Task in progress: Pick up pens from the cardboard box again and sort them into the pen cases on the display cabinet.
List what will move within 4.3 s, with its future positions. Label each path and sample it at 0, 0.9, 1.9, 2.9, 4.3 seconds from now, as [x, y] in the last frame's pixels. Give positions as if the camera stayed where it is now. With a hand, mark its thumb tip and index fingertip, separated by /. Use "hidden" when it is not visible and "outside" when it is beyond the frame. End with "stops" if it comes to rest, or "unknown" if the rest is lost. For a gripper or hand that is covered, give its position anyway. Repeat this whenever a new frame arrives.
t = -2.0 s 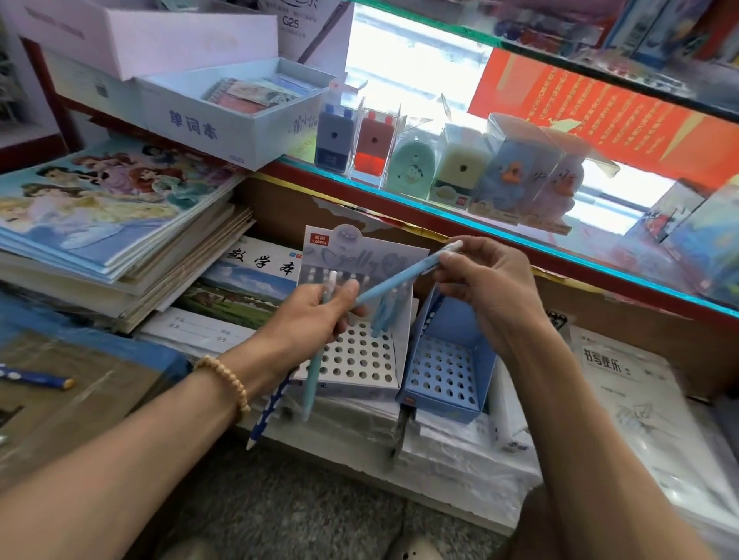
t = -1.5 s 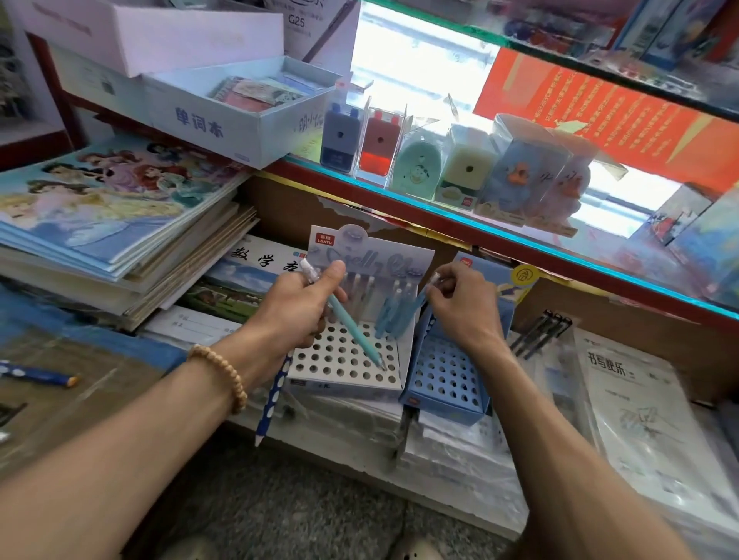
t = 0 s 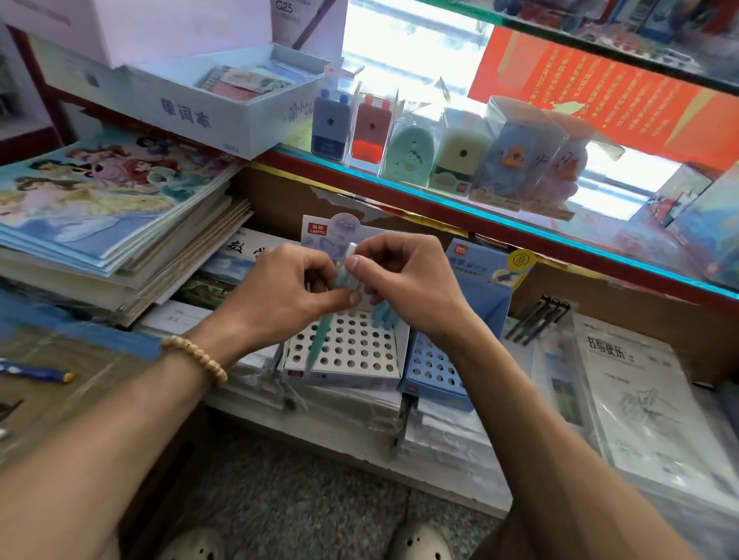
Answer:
teal pen: [328, 312] [306, 302] hidden [351, 300] [351, 300]
dark blue dotted pencil: hidden [215, 321] [413, 262] [461, 296] hidden
left hand: [362, 295]/[344, 294] [210, 279]/[242, 231] [366, 304]/[369, 310] [436, 377]/[428, 369] [387, 380]/[381, 358]
right hand: [348, 263]/[349, 264] [317, 281]/[313, 280] [385, 283]/[387, 275] [469, 273]/[471, 275] [396, 295]/[404, 270]

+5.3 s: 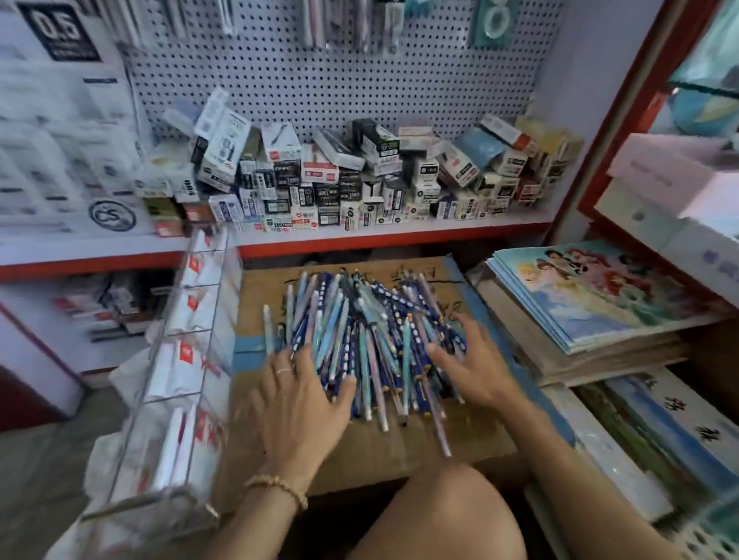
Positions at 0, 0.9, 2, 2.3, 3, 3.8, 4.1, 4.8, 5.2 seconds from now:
bunch of assorted pens: [323, 323] [323, 323] [305, 317] [306, 307] [424, 290] [679, 390] outside outside outside
dark blue dotted pencil: hidden hidden [363, 283] [383, 255] [486, 267] outside outside outside outside
left hand: [352, 369]/[307, 341] [345, 324]/[316, 306] [312, 319]/[296, 302] [317, 300]/[302, 284] [444, 255]/[454, 263] outside outside outside outside
right hand: [422, 342]/[454, 311] [366, 308]/[394, 283] [368, 292]/[367, 289] [380, 256]/[373, 255] [454, 221]/[462, 240] outside outside outside outside

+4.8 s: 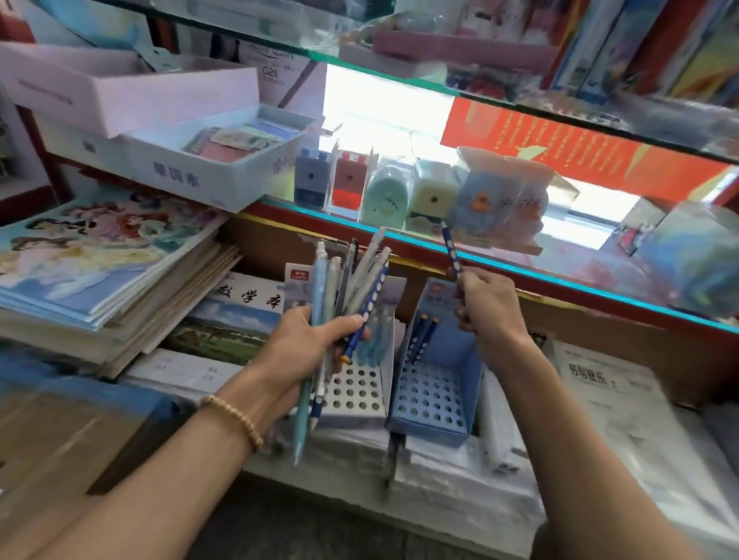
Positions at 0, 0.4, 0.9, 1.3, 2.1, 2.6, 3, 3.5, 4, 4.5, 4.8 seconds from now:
bunch of assorted pens: [326, 329] [360, 335] [354, 338] [358, 341] [355, 347] [360, 351] [340, 341] [360, 354] [368, 356] stops
dark blue dotted pencil: [457, 268] [489, 336] [476, 347] [456, 347] [444, 347] stops
dark blue dotted pencil: [365, 314] [395, 321] [390, 326] [394, 332] [392, 336] [447, 317] [412, 338] [440, 323] [471, 341] [458, 345] [456, 351]
pale grey pen: [368, 281] [399, 290] [398, 295] [403, 300] [402, 305] [405, 309] [371, 290] [403, 317] [415, 324] [418, 325] [421, 323]
pale grey pen: [365, 263] [396, 273] [395, 276] [402, 282] [400, 287] [404, 290] [363, 273] [401, 296] [415, 304] stops
black pen: [346, 275] [378, 280] [376, 286] [385, 289] [381, 296] [385, 302] [348, 285] [384, 307] [398, 313] stops
left hand: [361, 316]/[362, 319] [393, 323]/[393, 325] [387, 325]/[387, 328] [392, 331]/[393, 330] [390, 337]/[391, 337] [397, 345]/[393, 346] [372, 318]/[373, 321] [395, 345]/[389, 348] [403, 352]/[397, 355] stops
right hand: [460, 274]/[444, 277] [485, 337]/[490, 335] [483, 342]/[481, 346] [456, 339]/[458, 347] [439, 334]/[449, 354] [441, 315]/[430, 321] [427, 349]/[417, 349] [466, 301]/[460, 308] [477, 329]/[475, 336] [459, 335]/[462, 343] [461, 355]/[463, 361]

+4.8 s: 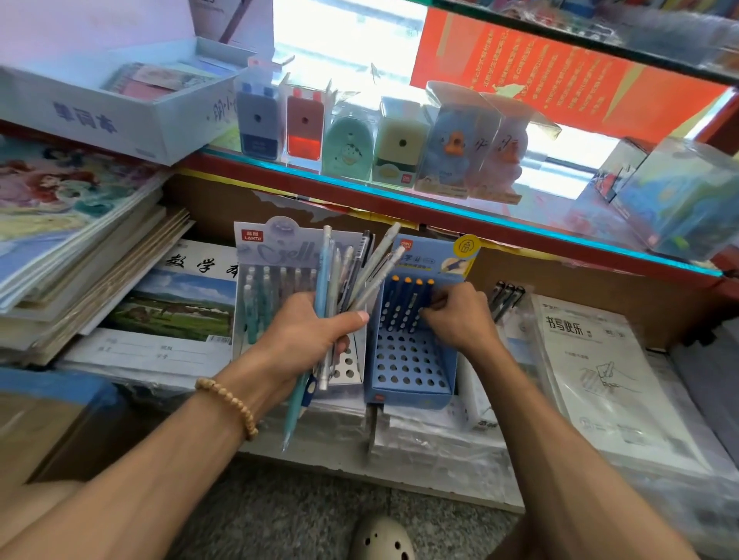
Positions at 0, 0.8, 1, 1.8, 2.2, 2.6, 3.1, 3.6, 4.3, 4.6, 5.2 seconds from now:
bunch of assorted pens: [326, 318] [315, 332] [274, 328] [212, 329] [213, 317] [213, 317] [218, 325] [232, 337] [208, 332] stops
pale grey pen: [379, 278] [372, 289] [356, 268] [349, 276] [325, 284] [315, 293] [316, 296] hidden hidden hidden hidden
pale grey pen: [376, 259] [368, 269] [310, 245] [246, 237] [250, 228] [247, 229] [260, 239] [289, 268] [324, 283] [311, 287] [308, 297]
black pen: [358, 269] [347, 278] [290, 263] [227, 256] [231, 244] [228, 247] [242, 254] [267, 274] [215, 265] stops
left hand: [365, 313]/[360, 317] [361, 321]/[359, 322] [317, 297]/[319, 300] [258, 291]/[258, 298] [259, 285]/[263, 288] [257, 285]/[260, 289] [265, 297]/[270, 302] [285, 322]/[292, 320] [251, 300]/[262, 299] stops
right hand: [426, 310]/[429, 316] [378, 271]/[377, 287] [382, 243]/[371, 254] [349, 242]/[348, 244] [328, 250]/[328, 243] [323, 267]/[321, 262] [321, 265]/[321, 270] [299, 224]/[300, 242] [322, 255]/[328, 259] [308, 265]/[313, 265] [304, 277]/[310, 277]

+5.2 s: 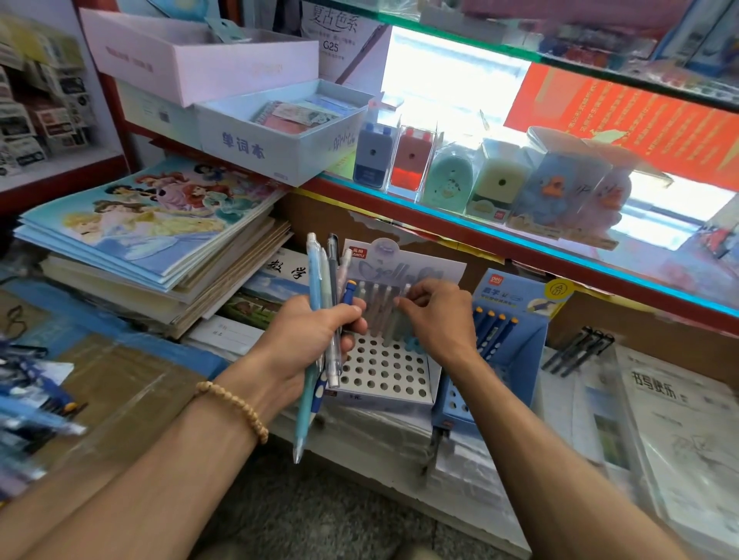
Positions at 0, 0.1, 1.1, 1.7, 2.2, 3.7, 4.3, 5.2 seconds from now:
bunch of assorted pens: [322, 329] [323, 328] [354, 343] [411, 352] [419, 352] [416, 357] [348, 355] [303, 340]
dark blue dotted pencil: [331, 350] [331, 349] [395, 323] [505, 304] [530, 336] hidden hidden [512, 342]
pale pink pen: [342, 275] [344, 274] [387, 293] [447, 311] [455, 313] [456, 321] [421, 303] [387, 308]
black pen: [334, 270] [335, 269] [379, 284] [439, 303] [447, 305] [447, 314] [372, 299] [322, 280]
whitish translucent pen: hidden hidden hidden hidden hidden hidden [357, 340] [313, 326]
left hand: [360, 306]/[366, 307] [360, 306]/[367, 306] [398, 325]/[406, 325] [455, 344]/[460, 353] [462, 346]/[469, 354] [459, 354]/[467, 362] [392, 323]/[397, 338] [342, 310]/[340, 313]
right hand: [397, 294]/[401, 295] [393, 304]/[396, 304] [405, 293]/[403, 296] [531, 274]/[526, 277] [542, 317]/[538, 310] [489, 291]/[486, 309] [447, 279]/[433, 283] [394, 283]/[399, 269]

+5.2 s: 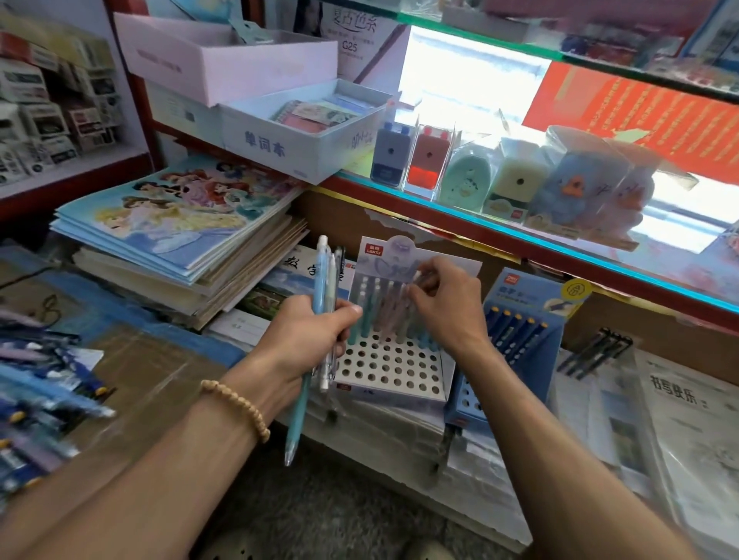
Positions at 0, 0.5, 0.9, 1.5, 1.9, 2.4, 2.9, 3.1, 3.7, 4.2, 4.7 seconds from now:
bunch of assorted pens: [319, 335] [323, 333] [333, 337] [369, 350] [457, 366] [522, 386] [520, 384] [523, 386] [500, 385] [429, 368] [362, 335]
black pen: [338, 277] [341, 278] [360, 285] [442, 309] [603, 334] [650, 361] [623, 366] [612, 367] [628, 367] [648, 367] [648, 367]
whitish translucent pen: [329, 321] [333, 321] [344, 327] [379, 342] [467, 359] [532, 387] [531, 389] [533, 389] [517, 384] [478, 367] [428, 314]
left hand: [358, 306]/[355, 309] [362, 306]/[359, 310] [380, 315]/[380, 318] [416, 331]/[421, 345] [507, 354]/[498, 362] [581, 382]/[566, 389] [578, 385]/[559, 392] [584, 384]/[561, 390] [566, 377]/[550, 389] [494, 350]/[484, 369] [399, 284]/[400, 303]
right hand: [408, 282]/[413, 267] [398, 290]/[389, 283] [390, 267]/[389, 269] [471, 278]/[471, 271] [660, 296]/[665, 293] [680, 339]/[687, 333] [638, 344]/[643, 338] [624, 351]/[627, 342] [542, 338]/[533, 345] [491, 304]/[490, 319] [461, 327]/[461, 337]

